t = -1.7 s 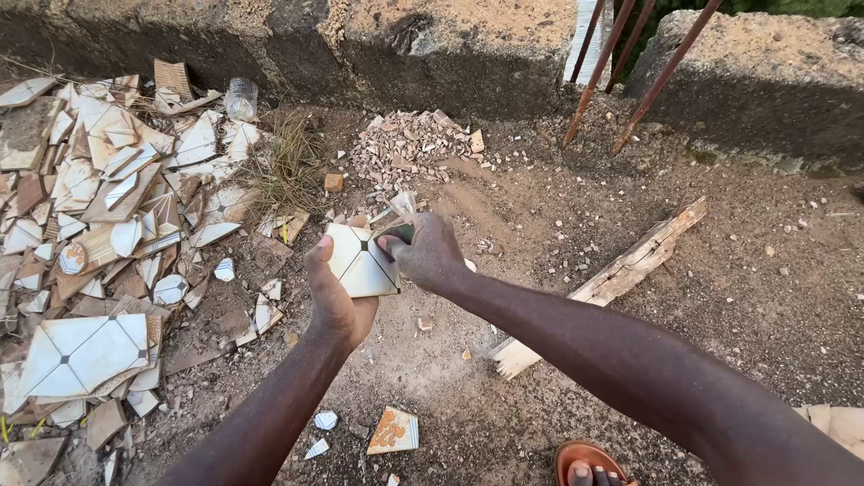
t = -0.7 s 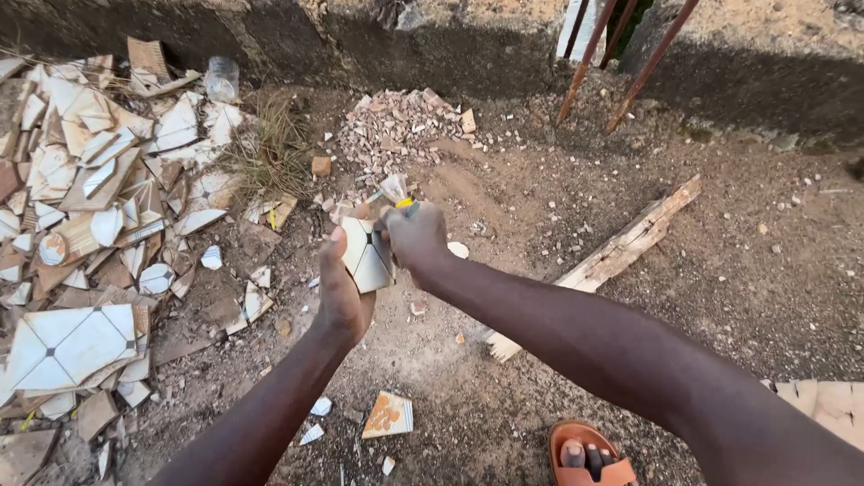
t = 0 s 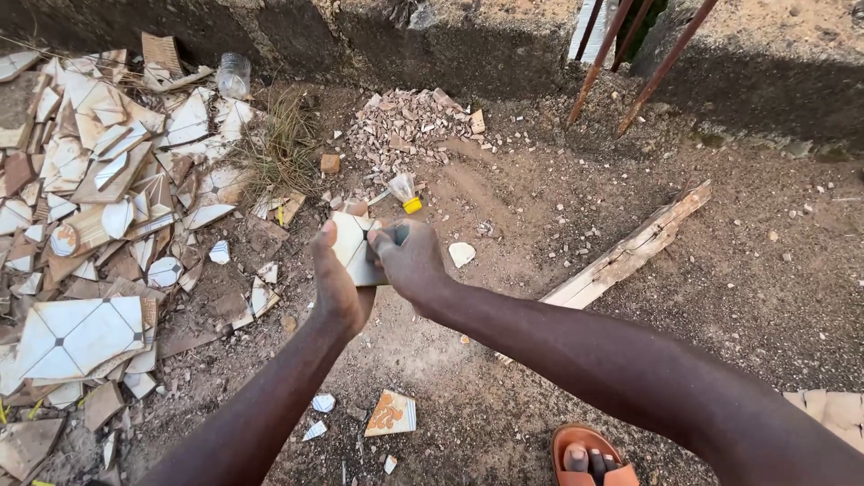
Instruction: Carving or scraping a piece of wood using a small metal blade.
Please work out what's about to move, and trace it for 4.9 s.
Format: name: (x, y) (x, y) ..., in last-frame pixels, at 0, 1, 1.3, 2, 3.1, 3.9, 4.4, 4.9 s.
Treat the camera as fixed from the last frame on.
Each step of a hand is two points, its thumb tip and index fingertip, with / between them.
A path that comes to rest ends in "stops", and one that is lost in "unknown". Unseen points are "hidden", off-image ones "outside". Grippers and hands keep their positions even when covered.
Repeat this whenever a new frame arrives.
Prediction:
white patterned tile piece with tan back: (358, 250) (339, 235) (332, 246) (360, 266) (331, 300) stops
small flat blue-green scraper strip: (383, 240) hidden hidden (454, 229) (402, 225) (515, 250) (494, 239) (506, 182)
long splintered piece of wood: (610, 269) (610, 269) (610, 269) (610, 269) (610, 269) (610, 269) (609, 277) (477, 243)
left hand: (329, 226)/(363, 206) (297, 206)/(356, 191) (290, 223)/(345, 207) (383, 276)/(356, 246) (372, 214)/(388, 220) (514, 320)/(496, 281) (512, 368)/(496, 320) (374, 215)/(380, 230)
right hand: (375, 236)/(376, 242) (368, 259)/(350, 223) (352, 266)/(338, 236) (448, 235)/(442, 229) (425, 207)/(417, 210) (523, 274)/(525, 258) (504, 261)/(508, 247) (484, 156)/(493, 113)

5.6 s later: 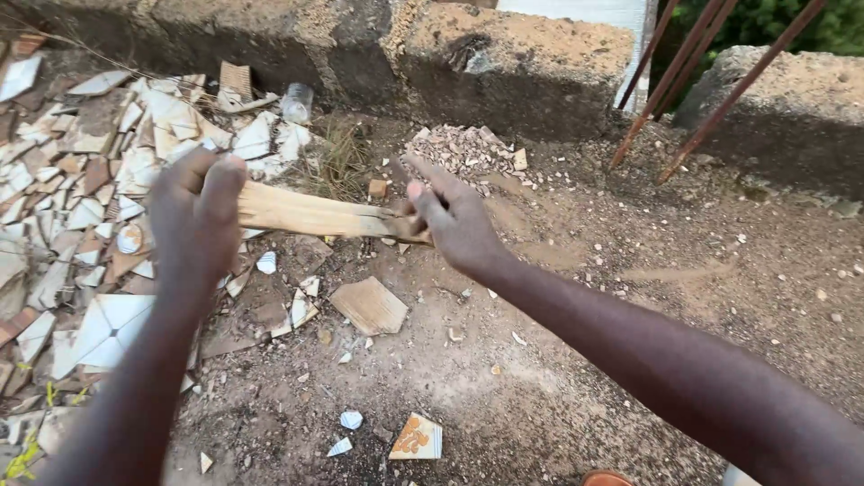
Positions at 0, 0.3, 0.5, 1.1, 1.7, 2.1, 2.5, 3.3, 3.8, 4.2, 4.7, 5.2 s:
small flat blue-green scraper strip: (417, 220) (347, 225) (336, 226) (305, 231) (383, 259) (385, 254) (359, 273) (368, 252) (326, 269) (350, 284) (361, 235) (351, 241)
long splintered piece of wood: (331, 217) (319, 225) (335, 230) (350, 243) (357, 267) (360, 273) (371, 271) (351, 258) (371, 262) (376, 264) (356, 265) (349, 262)
left hand: (235, 175)/(242, 204) (175, 161)/(270, 175) (227, 165)/(276, 160) (259, 199)/(273, 174) (265, 219)/(275, 200) (286, 222)/(277, 205) (281, 206)/(274, 188) (265, 210)/(273, 172) (269, 211)/(269, 179) (282, 205)/(279, 182) (303, 205)/(296, 171) (294, 217)/(282, 175)
right hand: (418, 187)/(409, 155) (352, 238)/(334, 234) (356, 239)/(340, 243) (321, 263)/(299, 250) (390, 271)/(369, 256) (400, 267)/(385, 250) (373, 289)/(352, 278) (371, 251)/(353, 229) (342, 299)/(320, 253) (347, 318)/(332, 268) (371, 241)/(363, 242) (371, 265)/(350, 230)

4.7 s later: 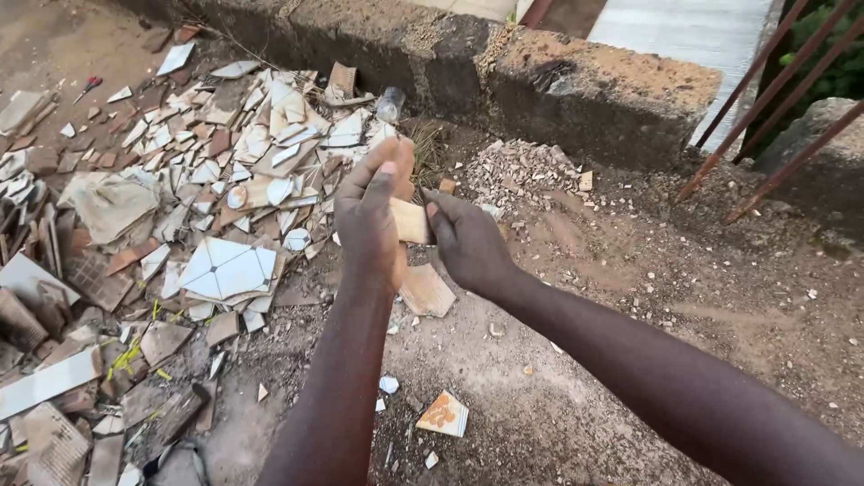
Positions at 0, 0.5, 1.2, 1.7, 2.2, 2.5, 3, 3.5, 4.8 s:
left hand: (388, 168)/(386, 143) (378, 178)/(374, 145) (349, 183)/(357, 152) (363, 177)/(365, 142) (349, 178)/(349, 145) (362, 173)/(352, 140) (370, 169)/(366, 140) (355, 176)/(349, 139) (344, 179)/(347, 156)
right hand: (434, 210)/(426, 213) (431, 230)/(418, 198) (369, 248)/(354, 211) (428, 238)/(407, 209) (421, 249)/(400, 219) (423, 233)/(402, 206) (413, 235)/(381, 185) (401, 248)/(371, 202) (443, 253)/(434, 226)

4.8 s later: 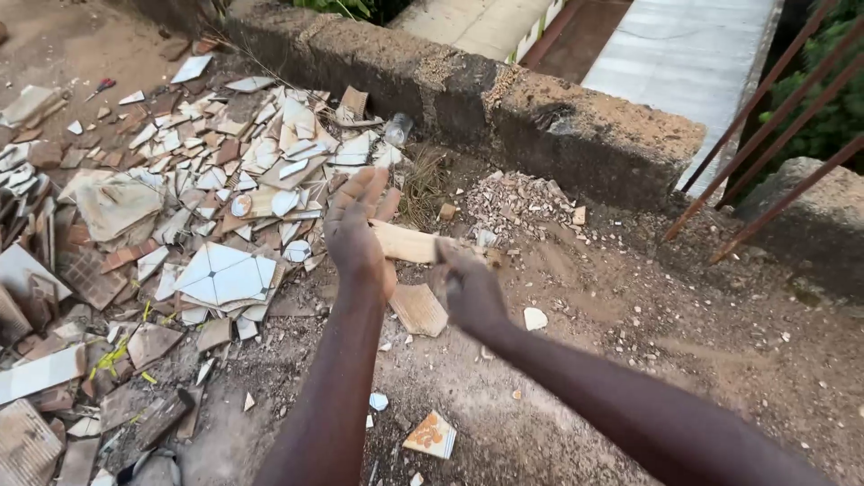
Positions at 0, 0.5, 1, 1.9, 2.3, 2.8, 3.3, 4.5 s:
long splintered piece of wood: (425, 248) (450, 248) (414, 251) (440, 242) (444, 251) (424, 252) (425, 256) (413, 249)
left hand: (365, 197)/(369, 176) (393, 196)/(392, 165) (391, 192)/(384, 171) (376, 186)/(369, 163) (379, 197)/(368, 165) (395, 205)/(388, 164) (396, 219)/(392, 171) (372, 217)/(367, 183)
right hand: (449, 274)/(442, 248) (440, 270)/(425, 231) (430, 260)/(411, 225) (411, 253)/(392, 209) (419, 272)/(402, 232) (445, 271)/(419, 250) (458, 258)/(443, 231) (438, 256)/(424, 237)

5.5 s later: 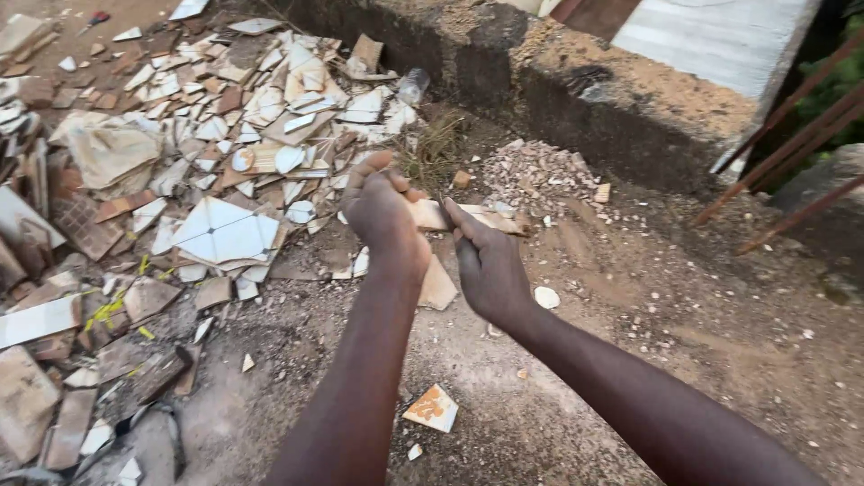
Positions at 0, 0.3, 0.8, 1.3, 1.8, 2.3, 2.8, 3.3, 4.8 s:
small flat blue-green scraper strip: (445, 213) hidden hidden hidden (459, 221) (459, 223) (459, 224) (458, 226) hidden
long splintered piece of wood: (459, 216) (457, 216) (445, 230) (436, 220) (447, 226) (437, 225) (445, 224) (444, 226) (458, 231)
left hand: (389, 182)/(389, 158) (381, 175)/(381, 155) (402, 184)/(407, 169) (387, 184)/(388, 166) (413, 174)/(411, 125) (409, 154)/(399, 126) (404, 155)/(399, 129) (389, 155)/(393, 128) (415, 181)/(391, 125)
right hand: (459, 232)/(450, 193) (465, 257)/(447, 215) (474, 233)/(455, 214) (453, 239)/(439, 206) (476, 232)/(462, 197) (462, 236)/(439, 199) (463, 212)/(440, 176) (476, 228)/(454, 203) (478, 243)/(461, 229)

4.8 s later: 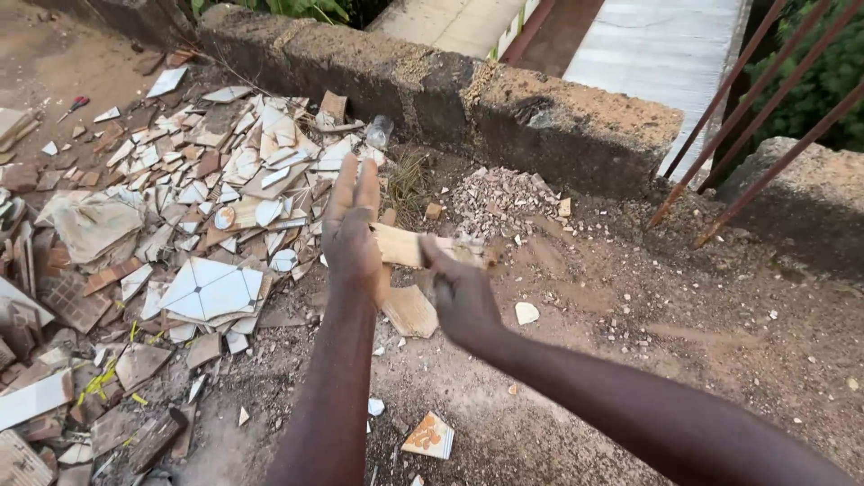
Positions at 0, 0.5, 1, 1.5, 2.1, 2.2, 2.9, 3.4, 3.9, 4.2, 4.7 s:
small flat blue-green scraper strip: hidden hidden (435, 205) (419, 186) (411, 245) (409, 247) (394, 230) (402, 220) hidden hidden hidden
long splintered piece of wood: (420, 250) (417, 250) (426, 245) (423, 247) (396, 242) (395, 240) (383, 234) (393, 239) (396, 236) stops
left hand: (373, 207)/(346, 157) (370, 214)/(357, 163) (389, 182)/(375, 165) (391, 190)/(387, 178) (339, 189)/(343, 174) (336, 190)/(338, 175) (349, 185)/(347, 170) (351, 184)/(350, 170) (360, 189)/(360, 159) (368, 198)/(361, 161) (382, 195)/(375, 155)
right hand: (442, 259)/(426, 247) (436, 259)/(420, 225) (462, 207)/(438, 190) (445, 180)/(439, 178) (405, 268)/(398, 250) (409, 276)/(405, 243) (412, 270)/(397, 235) (415, 261)/(401, 221) (404, 253)/(392, 214) (412, 242)/(399, 211) (425, 250)/(410, 233)

